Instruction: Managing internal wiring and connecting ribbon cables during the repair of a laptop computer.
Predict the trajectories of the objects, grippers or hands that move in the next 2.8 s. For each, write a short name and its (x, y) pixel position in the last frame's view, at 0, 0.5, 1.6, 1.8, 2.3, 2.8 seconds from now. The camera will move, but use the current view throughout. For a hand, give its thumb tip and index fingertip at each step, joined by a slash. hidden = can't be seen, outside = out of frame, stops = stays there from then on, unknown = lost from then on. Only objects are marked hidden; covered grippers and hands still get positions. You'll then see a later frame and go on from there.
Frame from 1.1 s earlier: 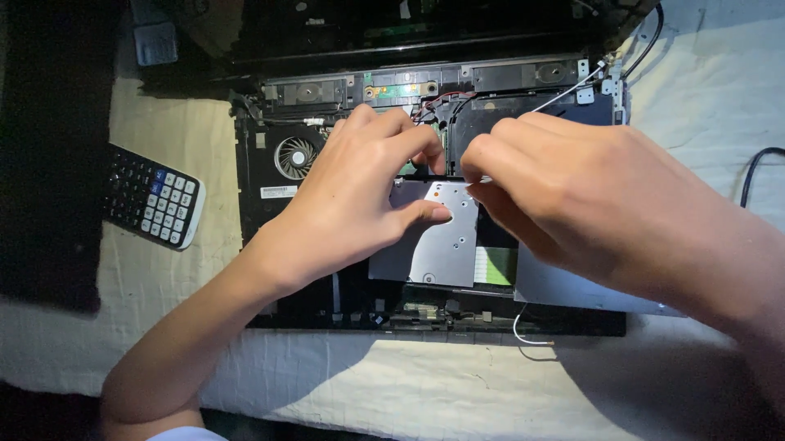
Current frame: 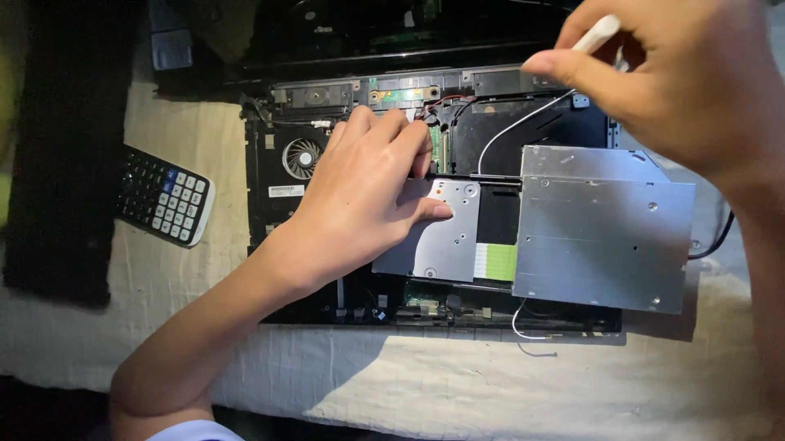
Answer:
white-handled screwdriver: (594, 38) (582, 43) (621, 22) (594, 60) (578, 71) (511, 150)
right hand: (532, 60)/(573, 62) (527, 68)/(562, 62) (584, 44)/(587, 53) (585, 68)/(574, 68) (584, 75)/(572, 81) (534, 162)/(515, 155)

